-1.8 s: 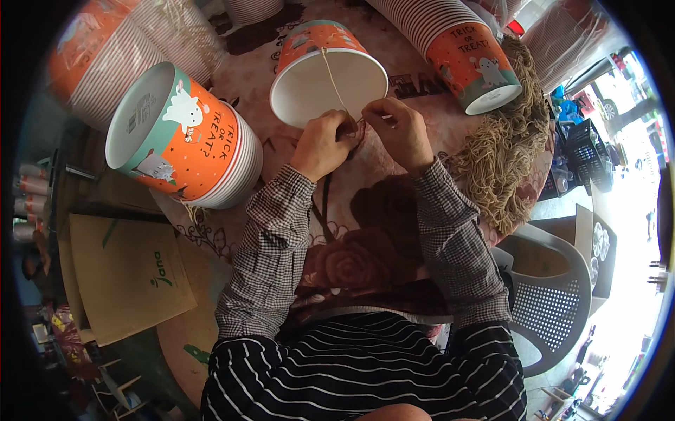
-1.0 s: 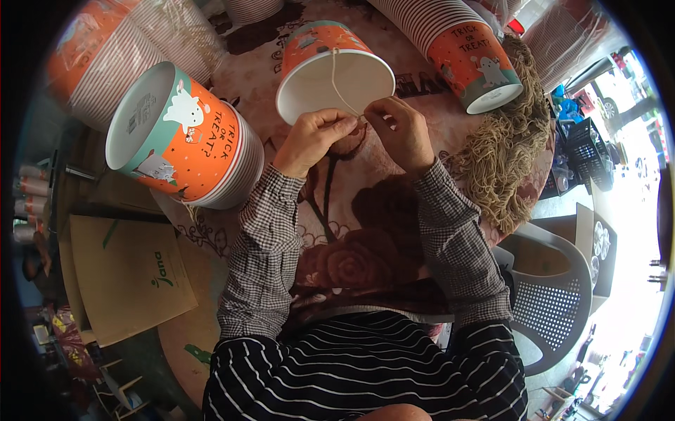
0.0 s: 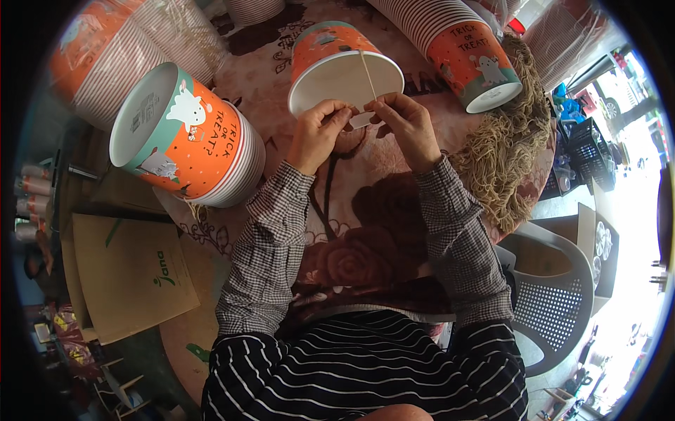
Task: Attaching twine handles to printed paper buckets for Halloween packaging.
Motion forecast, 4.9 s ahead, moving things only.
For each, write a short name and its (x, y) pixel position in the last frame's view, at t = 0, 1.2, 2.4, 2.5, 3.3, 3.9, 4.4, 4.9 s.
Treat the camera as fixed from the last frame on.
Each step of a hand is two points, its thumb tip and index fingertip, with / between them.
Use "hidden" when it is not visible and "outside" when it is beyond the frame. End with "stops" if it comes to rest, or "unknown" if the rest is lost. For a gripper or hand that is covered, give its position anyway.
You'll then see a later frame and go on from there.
orange Halloween paper bucket: (345, 72) (355, 74) (355, 74) (356, 75) (362, 74) stops
piece of twine: (371, 85) (372, 91) (383, 93) (383, 93) (388, 94) (387, 94) (390, 95) (392, 97)
right hand: (379, 104)/(372, 102) (367, 115)/(361, 111) (363, 119)/(364, 119) stops

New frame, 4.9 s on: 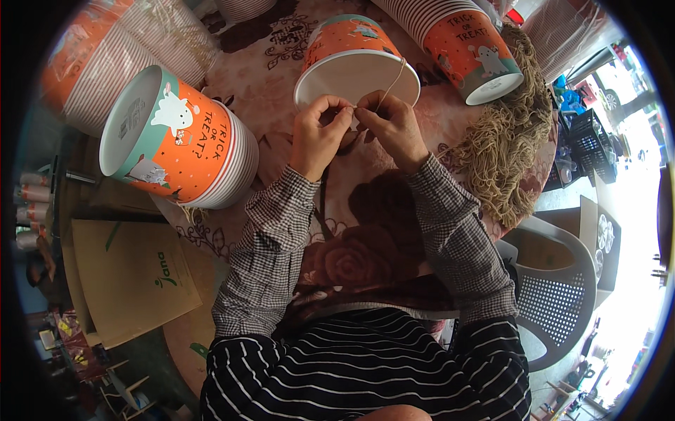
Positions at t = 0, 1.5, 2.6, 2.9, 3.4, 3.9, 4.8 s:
orange Halloween paper bucket: (355, 66) (332, 74) (330, 73) (332, 73) (346, 70) (340, 71) (340, 72)
piece of twine: (388, 89) (351, 84) (342, 91) (342, 90) (348, 86) (360, 82) (358, 86)
left hand: (350, 108)/(349, 108) (336, 100)/(346, 99) (350, 107)/(352, 107) (343, 101)/(353, 100) (354, 103)/(361, 106) (348, 101)/(351, 97) (353, 112)/(358, 109)
right hand: (360, 109)/(360, 111) (363, 108)/(371, 104) (362, 108)/(366, 106) (368, 102)/(364, 103) (374, 101)/(367, 103) (366, 107)/(360, 109) (366, 110)/(365, 108)

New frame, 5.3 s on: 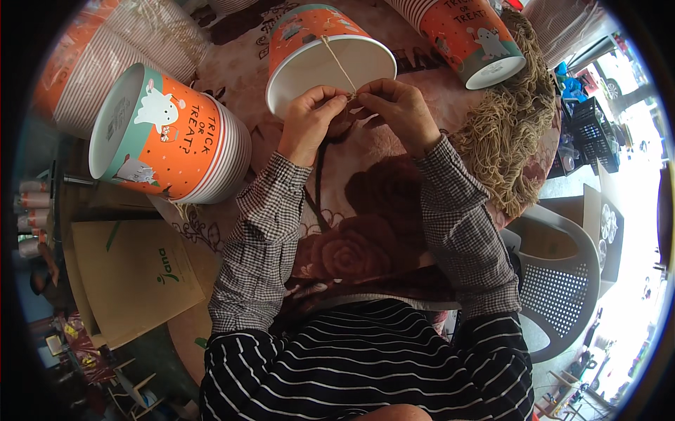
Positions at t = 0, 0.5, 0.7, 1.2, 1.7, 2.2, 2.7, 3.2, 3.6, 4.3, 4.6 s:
orange Halloween paper bucket: (330, 59) (331, 58) (336, 57) (336, 57) (335, 58) (340, 58) (344, 55) (348, 54) (345, 54) (374, 31) (384, 48)
piece of twine: (346, 74) (345, 77) (348, 76) (351, 76) (349, 76) (355, 80) (357, 77) (364, 77) (371, 75) (384, 51) (361, 90)
left hand: (343, 96)/(349, 94) (349, 110)/(351, 110) (348, 113)/(348, 104) (357, 110)/(354, 107) (354, 111)/(356, 107) (356, 114)/(357, 112) (359, 112)/(362, 105) (360, 107)/(362, 107) (357, 106)/(358, 105) (329, 84)/(327, 78) (340, 96)/(339, 86)
right hand: (364, 96)/(360, 94) (363, 98)/(361, 96) (365, 98)/(364, 95) (366, 99)/(364, 96) (365, 97)/(362, 91) (370, 86)/(365, 86) (382, 83)/(374, 78) (372, 94)/(369, 88) (373, 88)/(374, 84) (437, 59)/(441, 50) (374, 93)/(365, 70)

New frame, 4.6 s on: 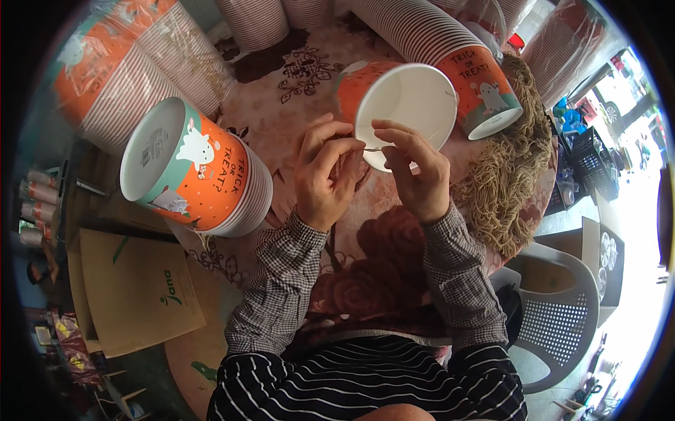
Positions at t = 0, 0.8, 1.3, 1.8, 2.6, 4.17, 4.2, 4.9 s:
orange Halloween paper bucket: (399, 111) (416, 123) (405, 122) (419, 133) (422, 134) (351, 78) (341, 75) (321, 112)
piece of twine: (378, 148) (373, 158) (370, 164) (397, 145) (413, 152) (388, 77) (380, 72) (346, 103)
left hand: (358, 152)/(358, 144) (359, 158)/(365, 151) (352, 158)/(351, 151) (351, 156)/(356, 151) (367, 165)/(370, 159) (352, 137)/(352, 120) (348, 138)/(348, 125) (348, 141)/(359, 118)
right hand: (388, 151)/(382, 132) (384, 170)/(384, 158) (388, 174)/(389, 172) (407, 146)/(412, 142) (427, 148)/(437, 141) (416, 139)/(418, 123) (418, 139)/(420, 123) (374, 158)/(372, 149)

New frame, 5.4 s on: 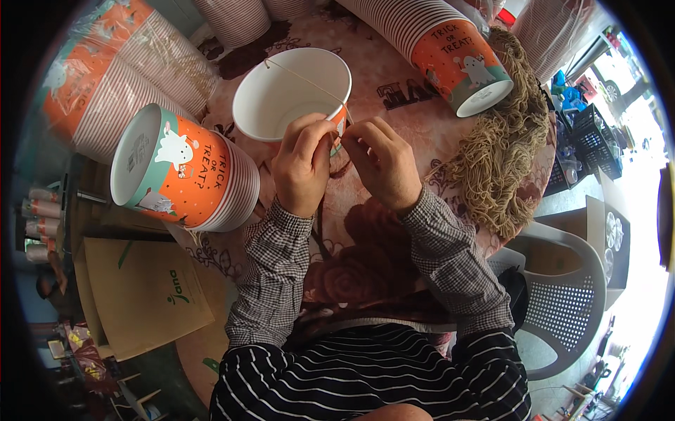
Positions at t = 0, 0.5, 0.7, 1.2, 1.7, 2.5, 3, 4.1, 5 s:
orange Halloween paper bucket: (293, 99) (297, 98) (298, 97) (297, 97) (305, 91) (306, 93) (294, 75) (324, 71) (141, 179)
piece of twine: (320, 88) (325, 92) (325, 91) (325, 90) (328, 89) (330, 91) (320, 118) (241, 154) (171, 247)
left hand: (327, 131)/(334, 117) (328, 132)/(329, 118) (333, 135)/(331, 120) (330, 135)/(335, 120) (330, 140)/(334, 127) (329, 137)/(326, 122) (311, 128)/(310, 114) (261, 124)/(270, 109) (170, 196)/(171, 192)
right hand: (352, 144)/(352, 138) (354, 142)/(355, 135) (351, 143)/(353, 134) (348, 143)/(351, 136) (344, 148)/(347, 141) (363, 144)/(366, 140) (390, 119)/(389, 105) (389, 113)/(394, 107) (124, 188)/(116, 168)

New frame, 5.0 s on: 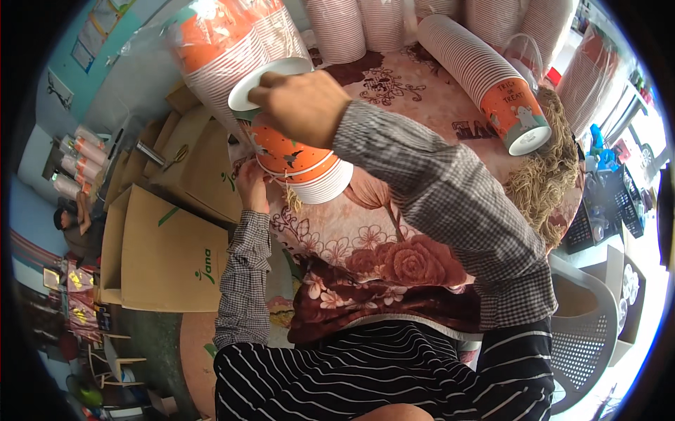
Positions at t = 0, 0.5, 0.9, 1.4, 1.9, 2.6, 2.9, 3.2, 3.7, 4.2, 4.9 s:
orange Halloween paper bucket: (283, 118) (282, 122) (286, 126) (288, 126) (290, 124) (308, 117) stops
piece of twine: (287, 181) (285, 187) (285, 187) (287, 187) (304, 181) (304, 181) hidden hidden hidden hidden hidden
left hand: (263, 160)/(263, 158) (269, 162)/(273, 162) (273, 164)/(274, 165) (278, 169)/(276, 166) (266, 165)/(271, 158) (285, 165)/(284, 151) (272, 188)/(269, 179) (276, 230)/(277, 219) (438, 159)/(443, 149) (493, 92)/(496, 67) (494, 68)/(495, 63)
right hand: (264, 118)/(260, 101) (272, 118)/(286, 101) (279, 127)/(293, 108) (281, 128)/(296, 110) (283, 127)/(295, 108) (361, 162)/(356, 146) (357, 187)/(354, 166) (522, 153)/(519, 145) (547, 134)/(548, 128) (545, 136)/(543, 129) (535, 146)/(539, 127)

